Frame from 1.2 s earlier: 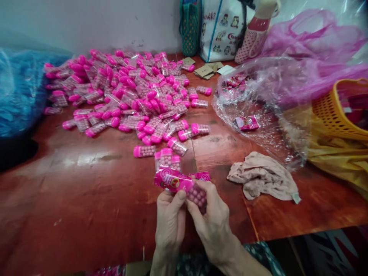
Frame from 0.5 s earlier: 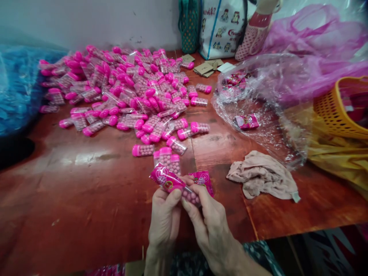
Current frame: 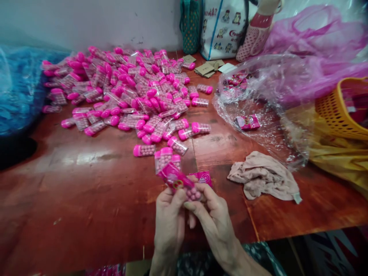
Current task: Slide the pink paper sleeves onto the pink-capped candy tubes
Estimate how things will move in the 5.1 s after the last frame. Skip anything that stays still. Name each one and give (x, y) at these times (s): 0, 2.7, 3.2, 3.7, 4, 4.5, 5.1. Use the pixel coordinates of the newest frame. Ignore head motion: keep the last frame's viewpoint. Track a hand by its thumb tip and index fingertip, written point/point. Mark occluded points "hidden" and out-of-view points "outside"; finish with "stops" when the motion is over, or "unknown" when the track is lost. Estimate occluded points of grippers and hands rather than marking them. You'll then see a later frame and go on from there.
pink printed sleeve: (201, 180) (201, 180) (201, 180) (201, 180) (200, 186) (206, 184) (195, 193)

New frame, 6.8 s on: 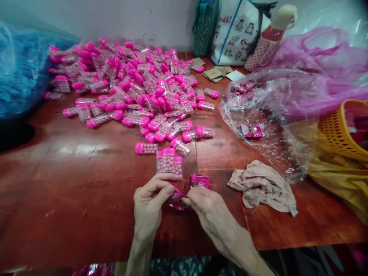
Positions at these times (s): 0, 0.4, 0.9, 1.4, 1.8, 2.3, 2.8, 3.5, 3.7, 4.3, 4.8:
pink-capped candy tube: (168, 160) (168, 160) (167, 160) (169, 193) (176, 190) (174, 194) (172, 196) (177, 189) stops
pink printed sleeve: (177, 199) (169, 197) (150, 186) (149, 184) (155, 183) (156, 186) (159, 184) (160, 165) (161, 165) (159, 169) (156, 170)
left hand: (173, 186)/(174, 192) (160, 183)/(162, 195) (130, 175)/(129, 183) (126, 176)/(129, 186) (136, 171)/(141, 178) (133, 174)/(139, 182) (139, 175)/(139, 173) (164, 173)/(169, 175) (162, 175)/(172, 175) (162, 175)/(175, 175) (162, 173)/(174, 171)
right hand: (188, 203)/(185, 208) (173, 196)/(178, 209) (164, 166)/(171, 161) (167, 204)/(170, 197) (174, 200)/(175, 194) (170, 205)/(172, 198) (169, 206)/(168, 200) (176, 198)/(174, 185) (176, 197)/(172, 184) (177, 197)/(173, 193) (178, 195)/(173, 191)

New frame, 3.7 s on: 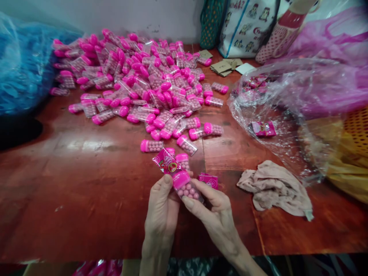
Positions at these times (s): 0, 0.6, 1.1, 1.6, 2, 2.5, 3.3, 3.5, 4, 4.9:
pink-capped candy tube: (187, 188) (187, 187) (186, 187) (185, 188) (175, 212) (178, 223) (183, 213) (190, 199) (197, 183) (189, 186)
pink printed sleeve: (167, 163) (165, 166) (163, 167) (167, 163) (173, 162) (182, 165) (171, 162) (174, 163) (177, 163) (178, 177)
left hand: (170, 175)/(180, 174) (170, 175)/(183, 175) (170, 172)/(182, 170) (170, 166)/(182, 169) (177, 162)/(187, 167) (182, 171)/(192, 171) (173, 162)/(185, 166) (176, 165)/(190, 169) (182, 167)/(192, 165) (175, 182)/(169, 170)
right hand: (185, 198)/(181, 184) (186, 198)/(181, 194) (187, 196)/(181, 191) (187, 199)/(184, 186) (181, 220)/(179, 221) (187, 212)/(183, 230) (192, 198)/(186, 216) (201, 189)/(193, 202) (207, 177)/(202, 179) (193, 178)/(187, 185)

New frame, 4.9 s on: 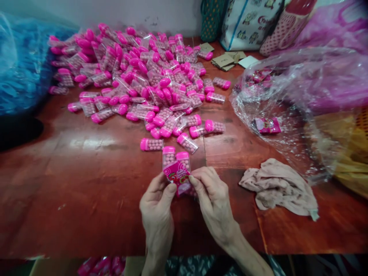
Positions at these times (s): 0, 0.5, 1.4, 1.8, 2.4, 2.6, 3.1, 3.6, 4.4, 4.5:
pink-capped candy tube: (189, 186) (185, 186) (188, 193) (187, 197) (192, 187) (192, 188) (194, 189) (196, 188) (189, 190) (190, 191)
pink printed sleeve: (178, 177) (170, 199) (157, 190) (165, 189) (169, 176) (167, 174) (171, 171) (176, 171) stops
left hand: (175, 181)/(169, 169) (168, 188)/(170, 188) (151, 180)/(153, 181) (160, 178)/(163, 179) (170, 173)/(166, 169) (170, 175)/(180, 174) (178, 176)/(187, 175) (182, 177)/(194, 175) (174, 174)/(191, 169) (177, 175)/(192, 170)
right hand: (193, 177)/(187, 185) (185, 185)/(186, 202) (185, 193)/(193, 197) (186, 195)/(192, 199) (187, 189)/(190, 188) (188, 192)/(191, 186) (189, 191)/(192, 189) (190, 194)/(192, 190) (186, 198)/(181, 193) (185, 198)/(181, 195)

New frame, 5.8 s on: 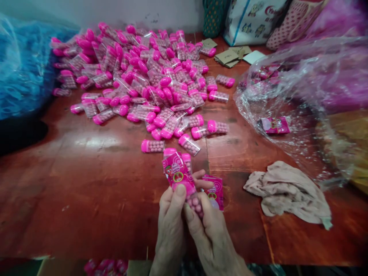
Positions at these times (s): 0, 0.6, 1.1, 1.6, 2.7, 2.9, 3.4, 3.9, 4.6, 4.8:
pink-capped candy tube: (190, 196) (189, 189) (192, 190) (195, 195) (196, 193) (184, 184) (188, 185) (189, 187) (182, 192) (180, 195)
pink printed sleeve: (179, 175) (179, 167) (193, 170) (201, 172) (209, 179) (187, 168) (187, 172) (186, 177) (180, 188) (178, 190)
left hand: (184, 179)/(203, 182) (185, 180)/(198, 178) (204, 197)/(203, 185) (204, 201)/(202, 188) (201, 193)/(197, 181) (187, 178)/(191, 174) (191, 185)/(193, 179) (186, 182)/(192, 180) (167, 174)/(174, 169) (170, 176)/(170, 170)
right hand: (189, 212)/(184, 197) (189, 200)/(187, 199) (198, 180)/(188, 190) (202, 181)/(193, 182) (194, 186)/(193, 191) (192, 193)/(196, 174) (196, 194)/(190, 182) (188, 199)/(185, 201) (190, 205)/(188, 208) (183, 212)/(179, 210)

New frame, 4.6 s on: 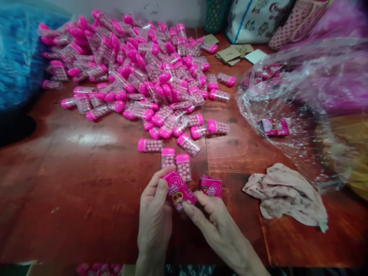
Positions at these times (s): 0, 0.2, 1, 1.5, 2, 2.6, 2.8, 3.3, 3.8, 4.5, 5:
pink-capped candy tube: (181, 195) (179, 198) (175, 200) hidden hidden hidden hidden hidden hidden hidden hidden
pink printed sleeve: (179, 190) (176, 193) (172, 195) hidden hidden hidden hidden hidden hidden hidden hidden
pink printed sleeve: hidden hidden (211, 195) (211, 195) (211, 195) (211, 195) (212, 204) (217, 205) (206, 254) (176, 252) (170, 220)
stack of pink sleeves: (211, 188) (211, 188) (211, 188) (211, 188) (211, 188) (211, 188) (211, 188) (210, 198) stops
left hand: (166, 177)/(172, 170) (168, 178)/(168, 172) (165, 188)/(164, 180) unknown
right hand: (189, 208)/(186, 211) (182, 217)/(177, 213) (179, 209)/(173, 220) (269, 198)/(271, 182) (289, 183)/(276, 178) (285, 187)/(292, 177) (216, 199)/(224, 202) (225, 194)/(222, 202) (217, 220)/(210, 225) (192, 223)/(190, 239) (190, 216)/(189, 229)

